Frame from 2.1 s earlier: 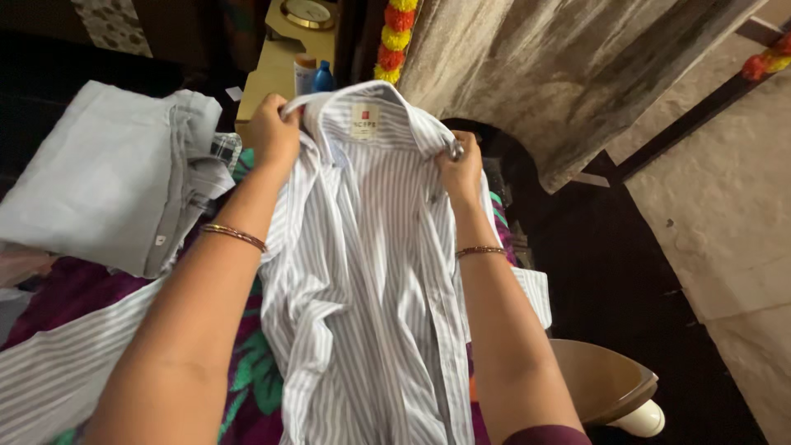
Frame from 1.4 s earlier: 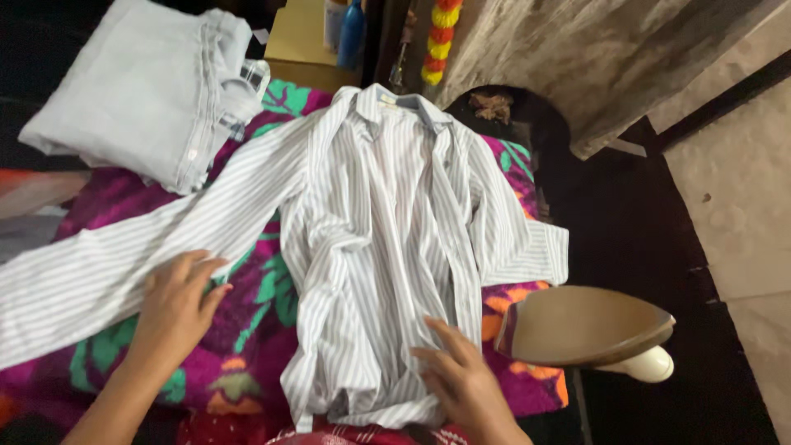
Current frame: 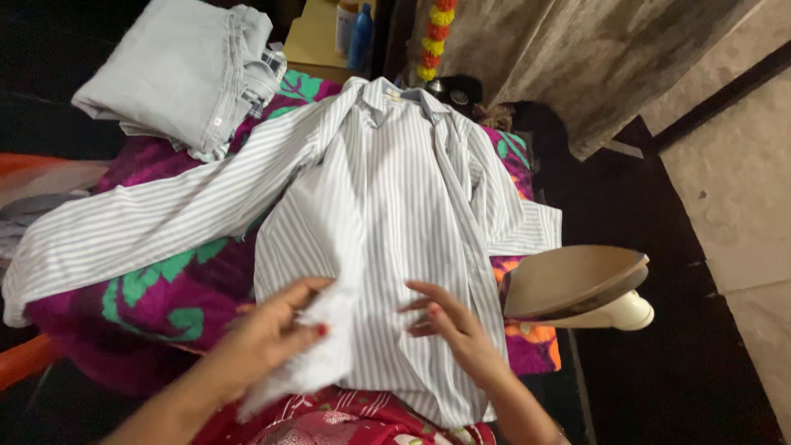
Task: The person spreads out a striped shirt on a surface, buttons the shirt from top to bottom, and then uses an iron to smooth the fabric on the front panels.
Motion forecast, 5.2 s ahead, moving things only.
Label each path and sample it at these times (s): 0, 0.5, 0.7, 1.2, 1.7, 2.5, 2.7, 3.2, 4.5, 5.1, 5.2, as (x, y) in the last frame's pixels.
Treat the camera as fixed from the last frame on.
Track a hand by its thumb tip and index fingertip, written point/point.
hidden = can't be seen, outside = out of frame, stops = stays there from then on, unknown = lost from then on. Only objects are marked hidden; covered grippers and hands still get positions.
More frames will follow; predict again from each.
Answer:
grey and white striped shirt: (383, 235) (389, 220) (391, 219) (385, 233) (383, 217) stops
left hand: (324, 334)/(337, 289) (305, 302)/(272, 290) (293, 288)/(284, 272) (185, 227)/(154, 194) (98, 181)/(85, 176) (245, 264)/(237, 244) (242, 266)/(238, 228) (343, 339)/(347, 318) (316, 241)/(345, 260) (415, 337)/(422, 324) (394, 377)/(407, 330)
right hand: (428, 309)/(408, 290) (406, 321)/(413, 285) (437, 327)/(452, 284) (444, 342)/(442, 326) (396, 310)/(389, 293) (488, 331)/(475, 293) (481, 335)/(480, 287) (518, 285)/(513, 255) (482, 318)/(483, 319) (493, 351)/(505, 316) (539, 355)/(546, 325)

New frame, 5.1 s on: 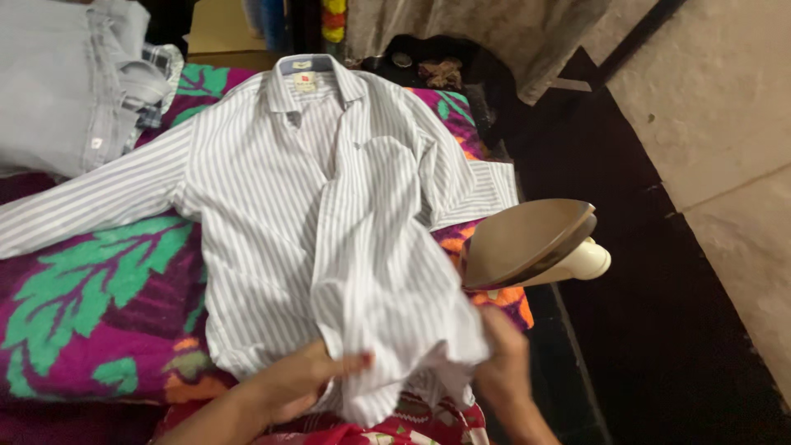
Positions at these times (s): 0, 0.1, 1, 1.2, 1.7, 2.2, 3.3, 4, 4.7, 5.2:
grey and white striped shirt: (319, 222) (320, 227) (306, 241) (300, 240) (301, 213) (309, 206) (315, 237) (309, 224) (295, 237) (295, 235)
left hand: (369, 368)/(379, 343) (355, 413)/(364, 353) (47, 417)/(115, 362) (138, 314)/(179, 280) (273, 119)/(264, 87) (232, 34)/(231, 27) (208, 119)/(206, 112) (210, 113)/(207, 71) (302, 345)/(298, 283) (277, 384)/(278, 377)
right hand: (461, 352)/(468, 314) (508, 348)/(511, 315) (491, 403)/(467, 381) (451, 328)/(439, 313) (339, 116)/(336, 101) (330, 48)/(331, 21) (440, 127)/(448, 113) (434, 130)/(444, 99) (307, 325)/(297, 281) (334, 395)/(326, 389)

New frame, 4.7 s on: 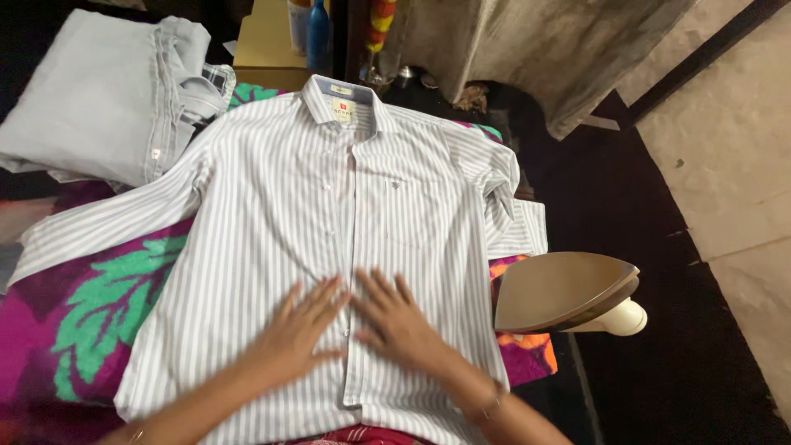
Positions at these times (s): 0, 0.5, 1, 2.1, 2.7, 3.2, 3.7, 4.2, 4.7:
grey and white striped shirt: (346, 247) (348, 246) (355, 246) (348, 237) stops
left hand: (347, 352)/(346, 292) (322, 388)/(324, 382) (335, 156)/(332, 152) (341, 149)/(339, 145) (340, 147)/(339, 145) (341, 143)/(342, 143) (337, 141)/(333, 140) (338, 140)/(327, 135) (343, 145)/(335, 136)
right hand: (353, 334)/(346, 290) (377, 406)/(370, 399) (365, 163)/(378, 159) (352, 148)/(352, 149) (352, 151)/(351, 149) (346, 152)/(349, 150) stops

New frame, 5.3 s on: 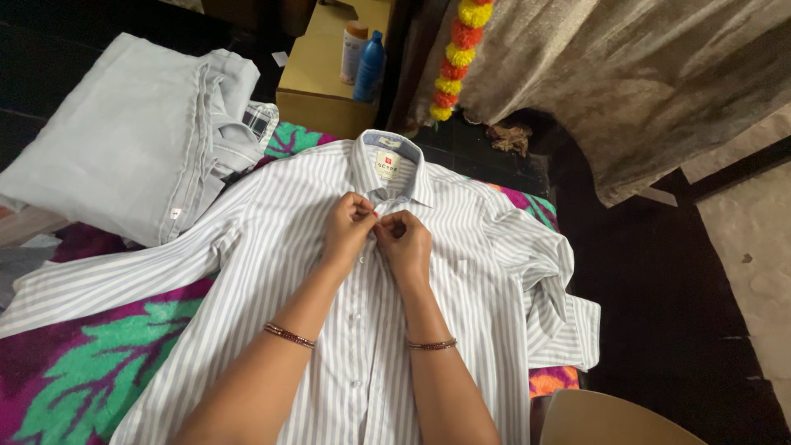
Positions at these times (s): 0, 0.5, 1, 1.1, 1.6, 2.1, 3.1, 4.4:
left hand: (377, 214)/(370, 207) (376, 214)/(367, 207) (361, 210)/(362, 205) (365, 218)/(368, 215) (369, 269)/(365, 267) (366, 267)/(366, 263) (363, 269)/(365, 266) (364, 260)/(356, 253)
right hand: (377, 224)/(385, 221) (385, 220)/(386, 220) (369, 273)/(385, 250) (374, 283)/(387, 259) (395, 267)/(396, 264) (386, 279)/(389, 276) (380, 275)/(375, 273) (373, 273)/(382, 267)

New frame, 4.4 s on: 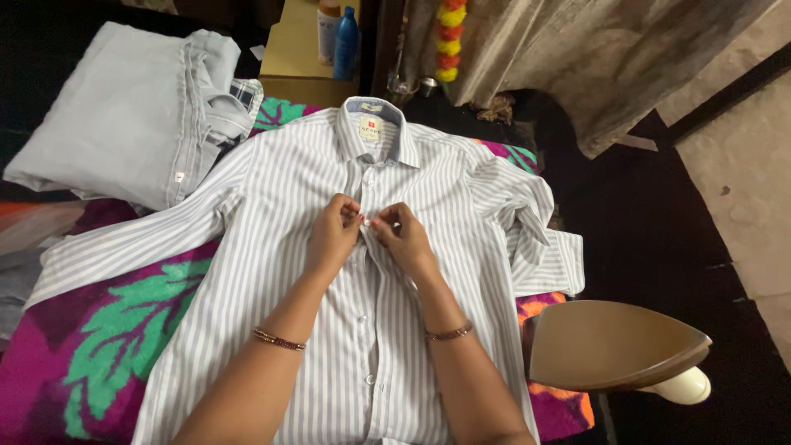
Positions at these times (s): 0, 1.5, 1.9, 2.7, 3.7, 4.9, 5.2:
grey and white striped shirt: (368, 262) (367, 276) (367, 276) (367, 280) (366, 275) (376, 282) (370, 281)
left hand: (362, 213)/(355, 207) (364, 275)/(364, 276) (363, 281)/(365, 279) (365, 282)/(365, 283) (367, 277)/(358, 257) (372, 343)/(366, 326) (369, 336)/(362, 332)
right hand: (371, 222)/(379, 218) (377, 278)/(377, 280) (377, 280)/(380, 281) (371, 288)/(377, 284) (362, 290)/(377, 288) (399, 337)/(405, 326) (404, 330)/(403, 333)

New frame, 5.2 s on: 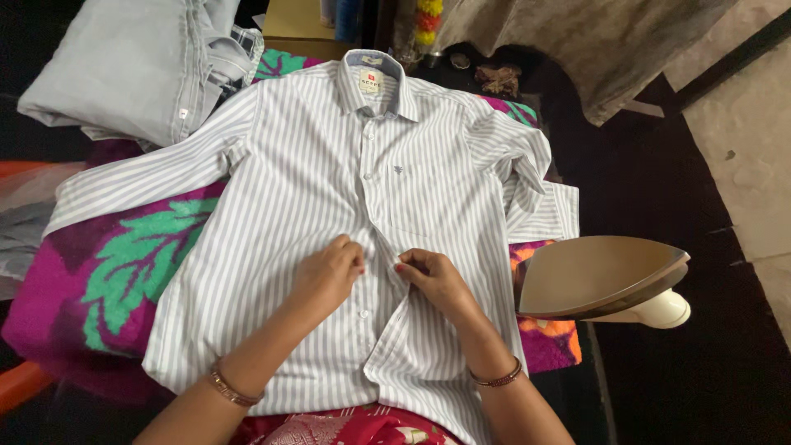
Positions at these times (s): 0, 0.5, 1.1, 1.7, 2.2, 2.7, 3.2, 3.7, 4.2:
left hand: (364, 270)/(358, 266) (363, 276)/(357, 271) (362, 268)/(362, 268) (362, 263)/(366, 263) (362, 263)/(361, 268) (362, 256)/(356, 245) (375, 313)/(369, 300) (371, 326)/(370, 324) (374, 323)/(374, 321)
right hand: (397, 268)/(396, 271) (383, 272)/(383, 274) (375, 271)/(373, 270) (372, 271)/(372, 272) (366, 273)/(372, 269) (373, 266)/(379, 259) (402, 309)/(404, 298) (397, 322)/(397, 315) (383, 321)/(398, 320)

